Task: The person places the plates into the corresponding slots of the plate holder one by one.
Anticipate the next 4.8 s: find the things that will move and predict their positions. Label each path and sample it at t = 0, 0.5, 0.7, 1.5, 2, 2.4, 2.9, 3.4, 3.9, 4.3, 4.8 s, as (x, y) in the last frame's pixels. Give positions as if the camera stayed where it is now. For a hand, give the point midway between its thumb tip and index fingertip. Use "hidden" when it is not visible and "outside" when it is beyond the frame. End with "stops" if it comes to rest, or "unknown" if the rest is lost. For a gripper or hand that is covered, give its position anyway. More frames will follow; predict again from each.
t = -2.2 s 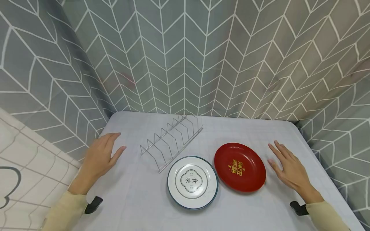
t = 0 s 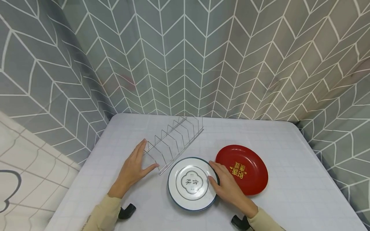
red plate with gold characters: (242, 169) (253, 168) (255, 169) (259, 168) stops
white plate with black flower outline: (193, 183) (193, 183) (193, 183) (193, 183) (194, 182) (200, 178) (202, 173) (203, 171) (203, 171) (205, 163) (205, 154)
right hand: (208, 172) (219, 167) (221, 166) (207, 170) (208, 168) (212, 161) (216, 158) (217, 157) (218, 158) (222, 153) (222, 145)

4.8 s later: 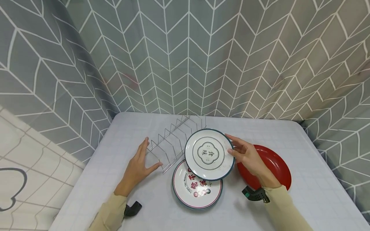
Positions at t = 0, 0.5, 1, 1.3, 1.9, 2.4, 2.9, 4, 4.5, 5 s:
white plate with black flower outline: (209, 153) (204, 139) (186, 128) (181, 124) (180, 123) (173, 130) (170, 135) stops
right hand: (226, 144) (221, 129) (199, 115) (193, 110) (189, 109) (179, 117) (172, 126) (196, 142) (208, 164) (209, 166)

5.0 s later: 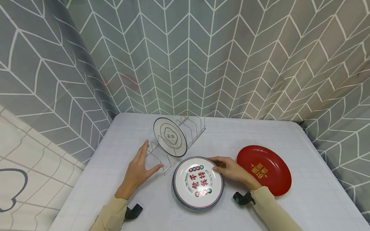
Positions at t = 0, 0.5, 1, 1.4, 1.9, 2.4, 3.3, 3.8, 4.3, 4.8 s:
white plate with large red characters: (198, 182) (208, 174) (210, 165) (211, 158) (214, 144) (211, 115) (193, 118) (187, 121) (184, 125) (183, 126)
right hand: (209, 166) (217, 157) (222, 151) (224, 145) (230, 130) (227, 102) (202, 105) (194, 109) (188, 114) (186, 116)

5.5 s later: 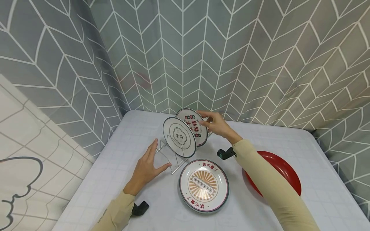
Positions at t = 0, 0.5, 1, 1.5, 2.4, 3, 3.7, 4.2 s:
white plate with orange sunburst: (204, 185) (204, 185) (204, 185) (204, 185) (205, 184) (214, 176) (217, 163) (221, 153)
right hand: (197, 117) (202, 117) (215, 149) (215, 163) (215, 169) (225, 159) (230, 150) (237, 140)

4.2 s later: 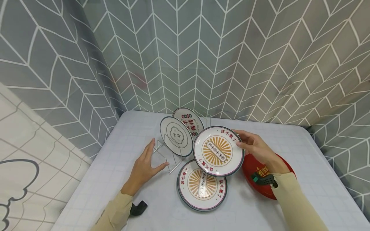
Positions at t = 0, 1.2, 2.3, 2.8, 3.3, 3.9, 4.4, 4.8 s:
white plate with orange sunburst: (218, 151) (217, 101) (202, 118) (201, 119) (199, 115) stops
right hand: (233, 138) (233, 89) (208, 109) (203, 111) (200, 112) (200, 112) (207, 112) (211, 136)

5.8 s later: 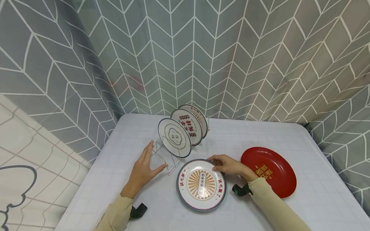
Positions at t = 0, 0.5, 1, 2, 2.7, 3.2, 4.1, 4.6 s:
white plate with orange sunburst: (201, 184) (201, 184) (202, 183) (210, 163) (215, 143) (217, 119) (214, 94) (212, 98)
right hand: (208, 167) (209, 166) (209, 164) (219, 147) (227, 128) (235, 104) (231, 79) (226, 85)

